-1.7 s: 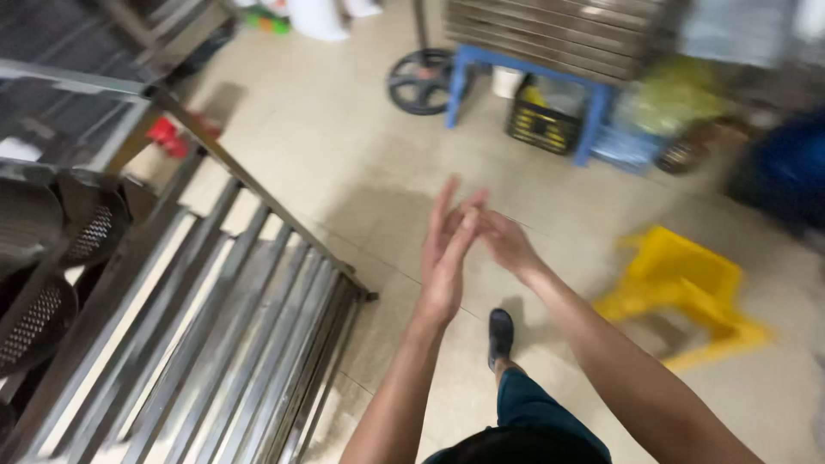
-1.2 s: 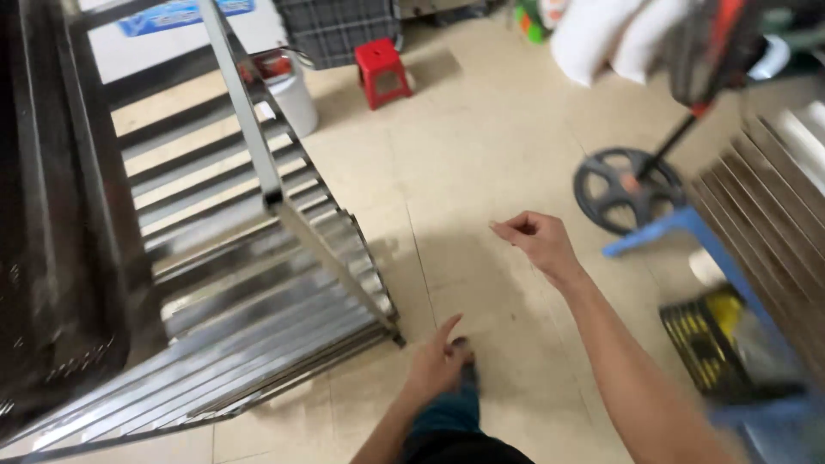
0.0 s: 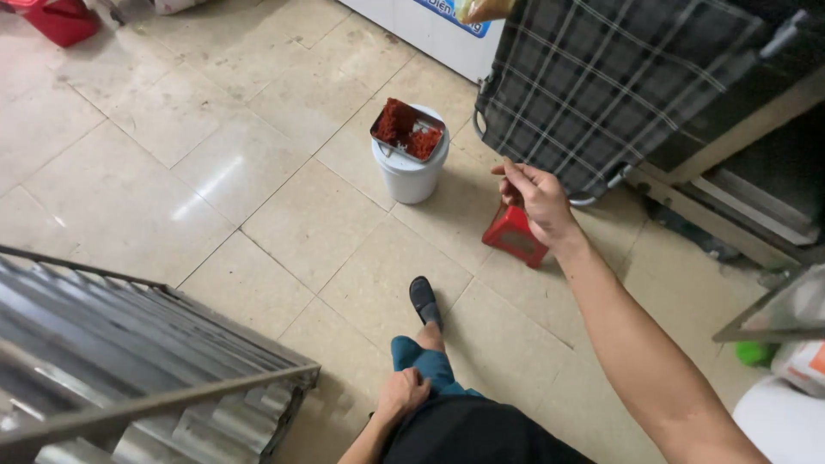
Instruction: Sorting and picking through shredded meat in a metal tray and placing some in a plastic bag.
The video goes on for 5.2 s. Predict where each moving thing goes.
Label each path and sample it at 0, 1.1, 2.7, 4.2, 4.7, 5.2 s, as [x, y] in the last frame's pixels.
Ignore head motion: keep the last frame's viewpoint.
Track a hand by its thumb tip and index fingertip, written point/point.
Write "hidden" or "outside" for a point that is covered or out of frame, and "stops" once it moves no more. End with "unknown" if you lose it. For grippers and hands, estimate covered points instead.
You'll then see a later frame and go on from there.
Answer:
left hand: [426, 381]/[415, 389] [396, 189]/[398, 190] [387, 304]/[387, 322] [356, 127]/[353, 133] [358, 130]/[352, 127] [350, 133]/[349, 132]
right hand: [509, 166]/[495, 174] [382, 142]/[381, 143] [369, 142]/[362, 145] [363, 123]/[357, 126] stops

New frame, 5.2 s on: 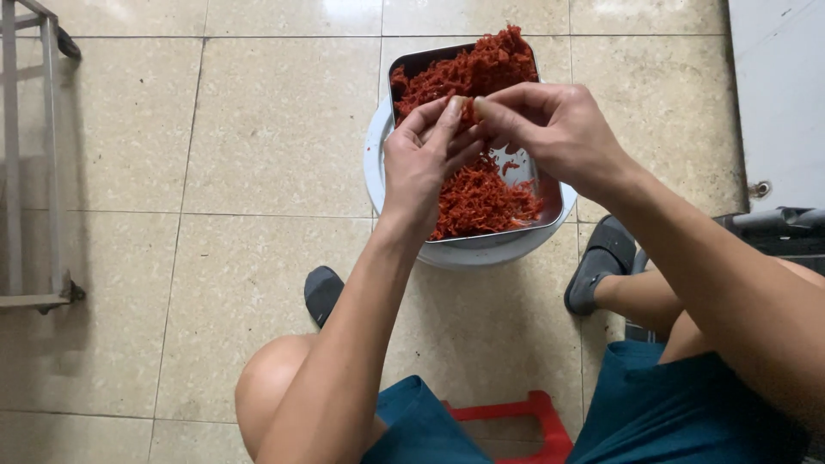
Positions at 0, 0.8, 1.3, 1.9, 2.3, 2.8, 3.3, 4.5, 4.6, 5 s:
small clump of red shredded meat: [468, 112] [474, 112] [474, 100] [489, 104] [434, 90] [463, 106] [475, 95] [475, 112] [473, 110] [462, 112]
left hand: [455, 108]/[463, 100] [463, 107]/[482, 111] [465, 94]/[472, 86] [492, 104]/[487, 89] [417, 84]/[430, 74] [440, 93]/[455, 98] [464, 113]/[456, 87] [464, 103]/[478, 108] [456, 102]/[475, 113] [447, 100]/[469, 119]
right hand: [486, 119]/[477, 119] [486, 111]/[484, 102] [484, 101]/[481, 97] [494, 89]/[489, 100] [505, 85]/[499, 94] [476, 95]/[474, 102] [488, 93]/[485, 100] [483, 96]/[479, 111] [489, 95]/[484, 108] [478, 117]/[474, 111]

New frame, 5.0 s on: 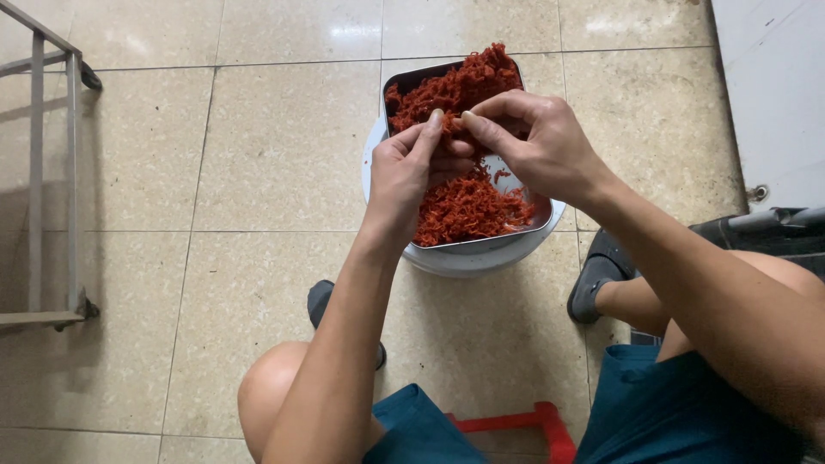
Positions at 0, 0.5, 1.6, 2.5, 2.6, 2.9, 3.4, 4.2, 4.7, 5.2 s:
small clump of red shredded meat: [452, 126] [462, 131] [474, 134] [464, 125] [463, 124] [460, 126] [459, 125] [472, 127] [465, 126] [459, 128]
left hand: [437, 116]/[460, 133] [455, 126]/[468, 145] [466, 147]/[470, 134] [458, 139]/[459, 127] [455, 140]/[461, 127] [459, 136]/[464, 128] [461, 135]/[466, 133] [459, 139]/[466, 124] [449, 129]/[463, 119] [452, 133]/[464, 119]
right hand: [468, 131]/[465, 125] [468, 124]/[469, 124] [477, 114]/[473, 132] [480, 125]/[473, 114] [470, 133]/[463, 125] [469, 127]/[463, 123] [473, 120]/[465, 124] [473, 108]/[467, 125] [471, 108]/[463, 121] [470, 129]/[460, 123]

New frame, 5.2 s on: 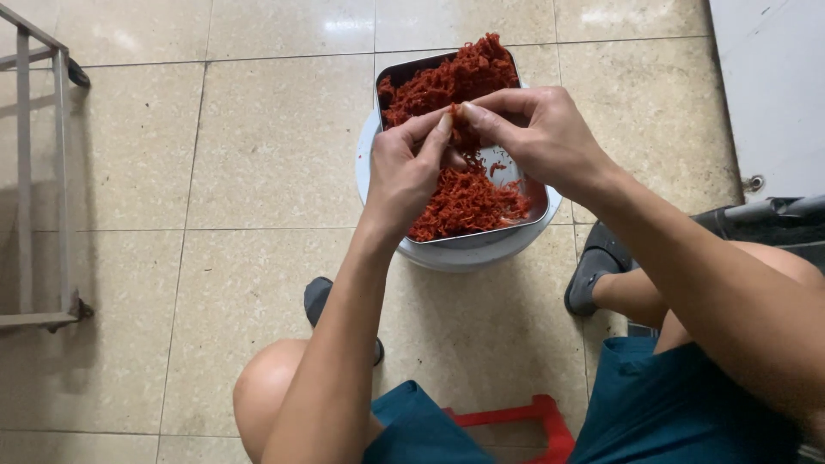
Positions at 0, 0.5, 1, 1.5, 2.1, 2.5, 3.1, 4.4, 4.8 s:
small clump of red shredded meat: [458, 120] [459, 126] [458, 124] [456, 131] [468, 158] [453, 145] [458, 138] [463, 130] [462, 115]
left hand: [450, 125]/[462, 111] [454, 127]/[456, 118] [422, 114]/[423, 113] [451, 127]/[454, 131] [464, 161]/[447, 170] [427, 126]/[453, 136] [453, 145]/[450, 103] [456, 135]/[460, 127] [451, 126]/[457, 119]
right hand: [469, 121]/[458, 115] [464, 129]/[465, 128] [470, 128]/[470, 124] [465, 137]/[462, 128] [473, 156]/[477, 148] [465, 141]/[464, 139] [460, 134]/[464, 125] [466, 120]/[471, 129] [475, 107]/[464, 123]

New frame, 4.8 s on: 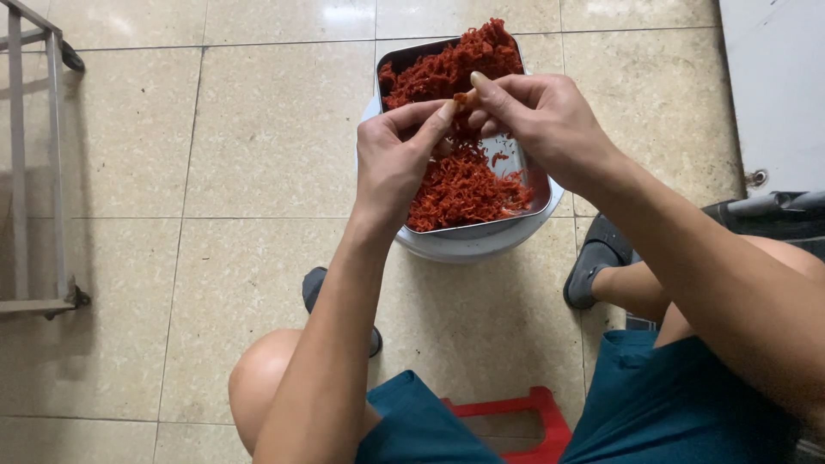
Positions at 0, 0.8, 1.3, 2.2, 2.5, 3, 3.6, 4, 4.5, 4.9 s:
small clump of red shredded meat: [464, 102] [464, 124] [456, 127] [466, 110] [450, 109] [452, 121] [463, 119] [473, 102] [469, 106] [464, 122]
left hand: [452, 113]/[458, 107] [443, 125]/[458, 132] [453, 141]/[444, 83] [459, 128]/[443, 89] [469, 130]/[434, 72] [459, 139]/[439, 80] [473, 139]/[464, 87] [462, 122]/[455, 70] [451, 106]/[464, 102] [452, 103]/[461, 118]
right hand: [477, 94]/[465, 111] [470, 111]/[469, 121] [463, 126]/[456, 109] [470, 106]/[464, 108] [466, 110]/[464, 117] [472, 143]/[472, 128] [458, 112]/[467, 117] [470, 84]/[476, 106] [476, 87]/[476, 107] [456, 104]/[463, 109]

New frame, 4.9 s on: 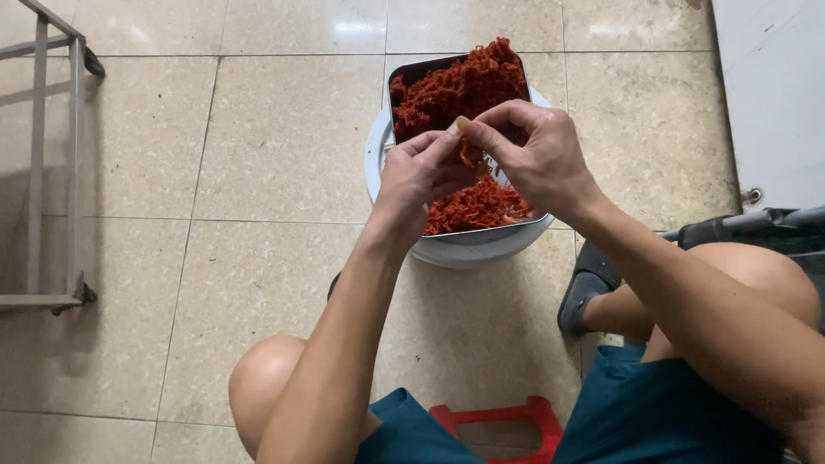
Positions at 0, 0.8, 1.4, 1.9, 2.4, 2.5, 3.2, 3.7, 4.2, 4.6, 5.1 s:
small clump of red shredded meat: [468, 144] [477, 131] [484, 112] [475, 118] [470, 125] [470, 126] [463, 127] [466, 126] [456, 132] [462, 132] [466, 146]
left hand: [457, 127]/[466, 140] [472, 151]/[477, 146] [436, 148]/[457, 126] [458, 137]/[470, 130] [459, 140]/[467, 133] [462, 141]/[467, 133] [458, 140]/[459, 136] [457, 139]/[462, 134] [450, 135]/[453, 131] [459, 141]/[462, 139] [463, 152]/[453, 159]
right hand: [461, 127]/[468, 132] [480, 114]/[486, 124] [490, 102]/[493, 112] [484, 112]/[477, 117] [479, 129]/[470, 120] [481, 128]/[472, 119] [471, 136]/[464, 134] [474, 129]/[468, 125] [492, 105]/[489, 107] [468, 128]/[467, 128] [477, 147]/[484, 144]

